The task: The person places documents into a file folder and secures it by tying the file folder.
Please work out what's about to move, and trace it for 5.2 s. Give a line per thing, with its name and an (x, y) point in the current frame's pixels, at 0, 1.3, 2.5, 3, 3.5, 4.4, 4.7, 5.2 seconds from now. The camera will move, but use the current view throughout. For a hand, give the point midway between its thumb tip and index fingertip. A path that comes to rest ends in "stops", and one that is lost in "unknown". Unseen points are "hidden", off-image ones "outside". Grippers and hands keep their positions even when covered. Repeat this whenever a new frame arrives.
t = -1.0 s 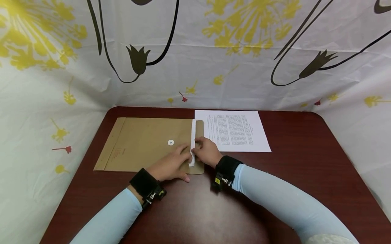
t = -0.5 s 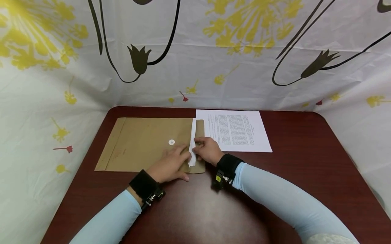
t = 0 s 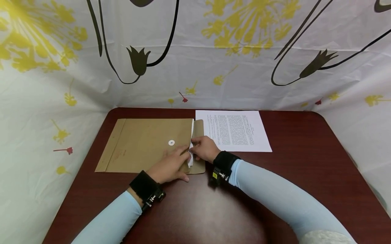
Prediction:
stapled white printed document: (233, 131) (239, 133) (246, 141) (247, 142) (252, 142) (258, 125) (248, 125) (233, 131)
left hand: (191, 173) (192, 172) (191, 173) (191, 173) (193, 173) (197, 164) (206, 153) (216, 150)
right hand: (192, 145) (236, 143) (261, 127) (265, 129) (277, 134) (286, 131) (273, 134) (254, 143)

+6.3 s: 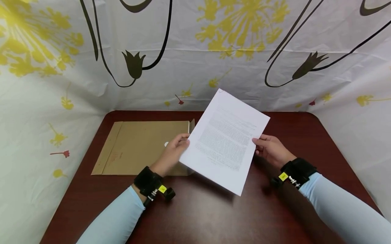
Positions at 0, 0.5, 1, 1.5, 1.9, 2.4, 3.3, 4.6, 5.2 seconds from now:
stapled white printed document: (225, 141) (223, 132) (216, 136) (220, 145) (228, 137) (229, 142) (228, 144) (222, 141) (215, 145)
left hand: (193, 139) (197, 143) (187, 140) (188, 139) (184, 140) (191, 170) (187, 172) stops
right hand: (253, 137) (254, 141) (262, 138) (252, 147) (258, 140) (261, 141) (259, 142) (249, 138) (245, 147)

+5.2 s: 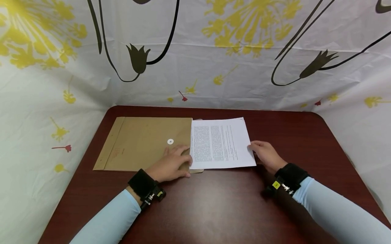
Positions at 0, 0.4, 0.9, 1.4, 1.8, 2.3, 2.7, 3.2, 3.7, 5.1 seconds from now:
stapled white printed document: (219, 143) (215, 143) (205, 143) (202, 142) (201, 142) (199, 142) (198, 140) stops
left hand: (191, 172) (191, 173) (191, 174) (191, 174) (191, 174) (191, 174) (191, 173) (192, 173) (193, 167) (191, 161)
right hand: (249, 146) (247, 151) (232, 151) (221, 148) (213, 150) (208, 150) (203, 148) (197, 147) (198, 149) (197, 151)

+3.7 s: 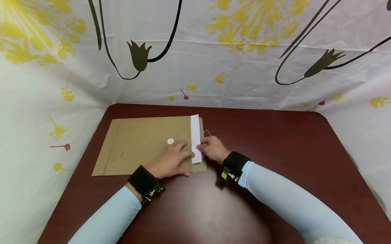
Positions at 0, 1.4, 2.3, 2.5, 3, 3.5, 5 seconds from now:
brown string-tie file folder: (150, 145) (152, 145) (153, 145) (154, 145) (158, 146) (167, 149) (211, 162)
left hand: (194, 167) (192, 161) (193, 156) (185, 153) (191, 153) (201, 150) (197, 132)
right hand: (200, 149) (198, 151) (195, 146) (200, 149) (196, 162) (197, 174) (234, 149)

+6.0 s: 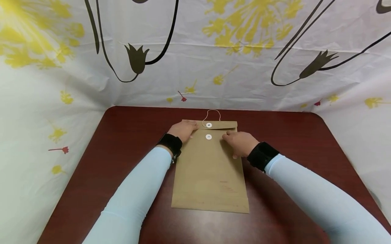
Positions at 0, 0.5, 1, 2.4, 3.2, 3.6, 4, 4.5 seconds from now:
left hand: (198, 132) (198, 133) (198, 132) (209, 137) (208, 136) (205, 131) (201, 134) (202, 135)
right hand: (232, 149) (211, 125) (209, 125) (219, 139) (213, 146) (215, 144) (206, 143) (208, 133)

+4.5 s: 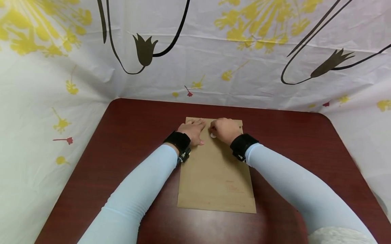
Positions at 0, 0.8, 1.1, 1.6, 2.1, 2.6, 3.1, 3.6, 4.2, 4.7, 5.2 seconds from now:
right hand: (214, 130) (219, 140) (212, 136) (219, 131) (224, 139) (212, 134) (219, 131) (215, 139) (216, 130) (221, 133) (217, 139)

